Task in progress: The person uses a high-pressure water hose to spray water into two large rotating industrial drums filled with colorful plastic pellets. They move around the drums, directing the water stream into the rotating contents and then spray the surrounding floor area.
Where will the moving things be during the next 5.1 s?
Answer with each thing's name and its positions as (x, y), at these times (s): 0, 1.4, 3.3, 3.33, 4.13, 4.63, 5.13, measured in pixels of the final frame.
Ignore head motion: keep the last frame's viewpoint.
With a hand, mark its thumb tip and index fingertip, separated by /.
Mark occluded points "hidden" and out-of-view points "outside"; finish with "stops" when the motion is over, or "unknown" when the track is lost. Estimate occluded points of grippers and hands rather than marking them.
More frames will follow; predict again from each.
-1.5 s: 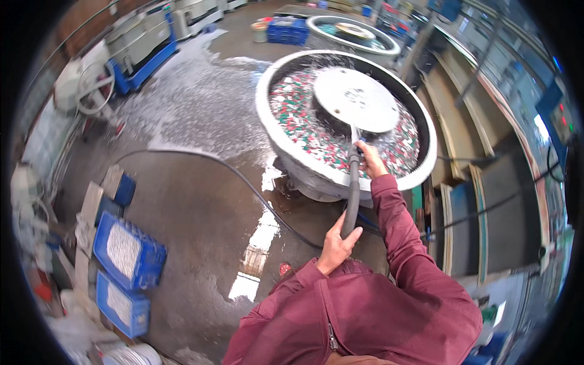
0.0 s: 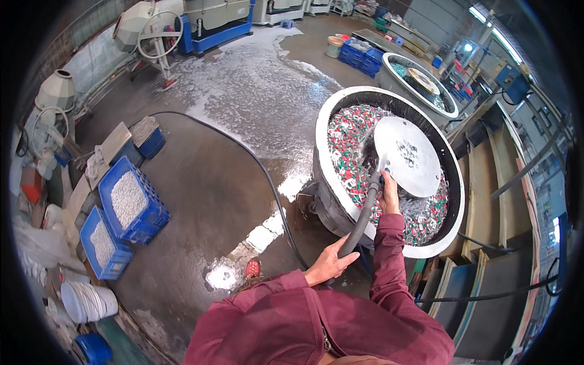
grey water hose with blue-valve nozzle: (363, 219) (345, 206) (303, 107) (308, 112) (326, 107) (311, 90) (295, 100)
left hand: (358, 256)/(354, 233) (338, 231)/(343, 216) (291, 119)/(303, 116) (292, 116)/(304, 114) (312, 101)/(321, 103) (305, 85)/(312, 92) (286, 88)/(294, 97)
right hand: (383, 171)/(377, 175) (380, 168)/(376, 171) (313, 124)/(313, 131) (302, 129)/(302, 136) (288, 126)/(291, 130) (274, 103)/(274, 109) (257, 110)/(255, 113)

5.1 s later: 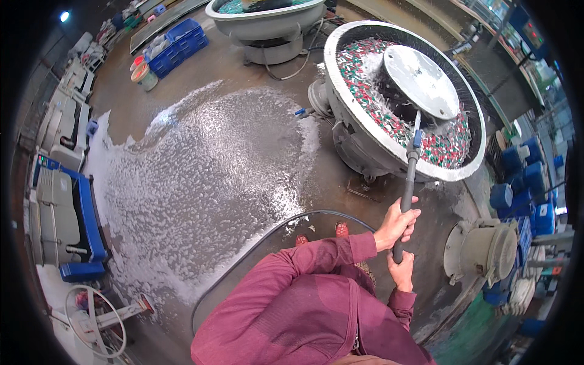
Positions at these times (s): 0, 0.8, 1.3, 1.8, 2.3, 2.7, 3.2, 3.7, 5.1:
grey water hose with blue-valve nozzle: (407, 196) (368, 171) (377, 197) (327, 209) (357, 229) (359, 253) (348, 274) (330, 280) (295, 180)
left hand: (418, 211)/(416, 200) (381, 186)/(380, 172) (385, 220)/(386, 202) (343, 222)/(342, 209) (363, 229)/(362, 222) (364, 248)/(363, 245) (350, 267)/(349, 270) (334, 273)/(333, 277) (299, 183)/(299, 183)
right hand: (390, 254)/(393, 256) (367, 236)/(376, 241) (368, 263)/(376, 267) (352, 265)/(360, 262) (380, 262)/(387, 257) (392, 268)/(395, 259) (389, 273)/(389, 268) (379, 274)/(376, 267) (384, 223)/(385, 217)

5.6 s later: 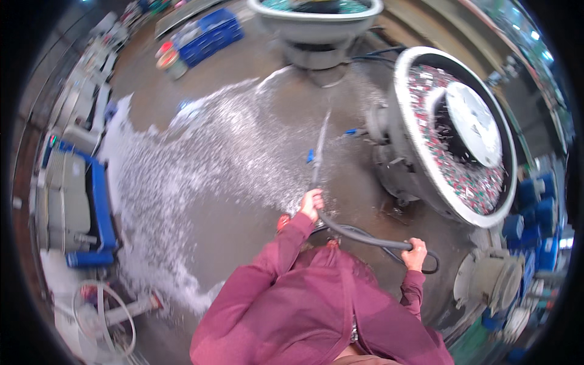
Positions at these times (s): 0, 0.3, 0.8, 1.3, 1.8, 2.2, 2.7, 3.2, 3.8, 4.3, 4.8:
grey water hose with blue-valve nozzle: (316, 196) (269, 189) (227, 192) (227, 181) (213, 207) (193, 225) (195, 210) (213, 189) (248, 191) (215, 193) (195, 188)
left hand: (319, 191)/(314, 194) (276, 188)/(273, 191) (232, 188)/(228, 193) (232, 177)/(229, 182) (216, 199)/(213, 205) (196, 217)/(194, 221) (198, 204)/(195, 210) (224, 181)/(218, 183) (260, 183)/(254, 184) (227, 187)/(220, 187) (206, 181)/(199, 183)
right hand: (406, 244)/(409, 245) (375, 232)/(379, 230) (341, 218)/(343, 216) (342, 215)/(344, 212) (317, 214)/(319, 212) (308, 207)/(310, 204) (301, 209)/(304, 205) (290, 241)/(294, 238) (324, 261)/(328, 255) (301, 241)/(305, 239) (285, 234)/(289, 231)

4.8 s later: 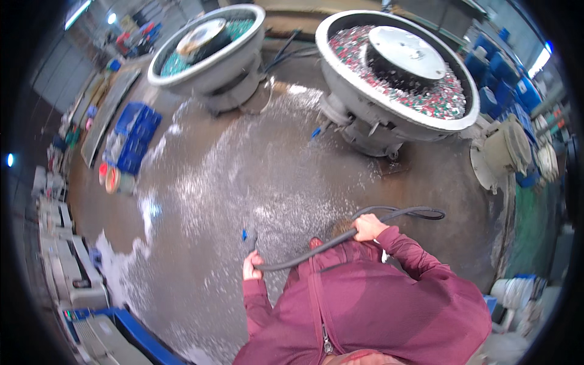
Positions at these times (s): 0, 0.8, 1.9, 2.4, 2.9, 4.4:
grey water hose with blue-valve nozzle: (255, 263) (278, 247) (299, 226) (308, 218) (314, 210) (476, 152)
blue drain valve handle: (316, 132) (316, 132) (327, 132) (326, 127) stops
left hand: (255, 250)/(251, 257) (284, 243)/(283, 245) (307, 222)/(306, 226) (318, 217)/(314, 220) (328, 218)/(324, 210) (289, 225)/(290, 222)
right hand: (358, 236)/(358, 233) (329, 164)/(325, 158) (325, 133)/(327, 132) (331, 167)/(334, 160) (346, 240)/(342, 246) (476, 177)/(487, 163)

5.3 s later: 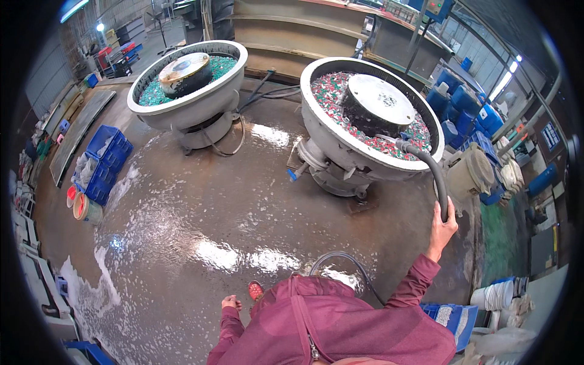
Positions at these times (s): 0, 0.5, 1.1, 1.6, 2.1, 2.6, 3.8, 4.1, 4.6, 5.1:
left hand: (234, 296)/(235, 295) (252, 310)/(252, 310) (251, 303)/(252, 302) (250, 308)/(251, 307) (249, 307)/(249, 306) (245, 308)/(246, 307) (251, 315)/(250, 312) (255, 314)/(253, 310) (253, 313)/(252, 310) (259, 314)/(254, 309)

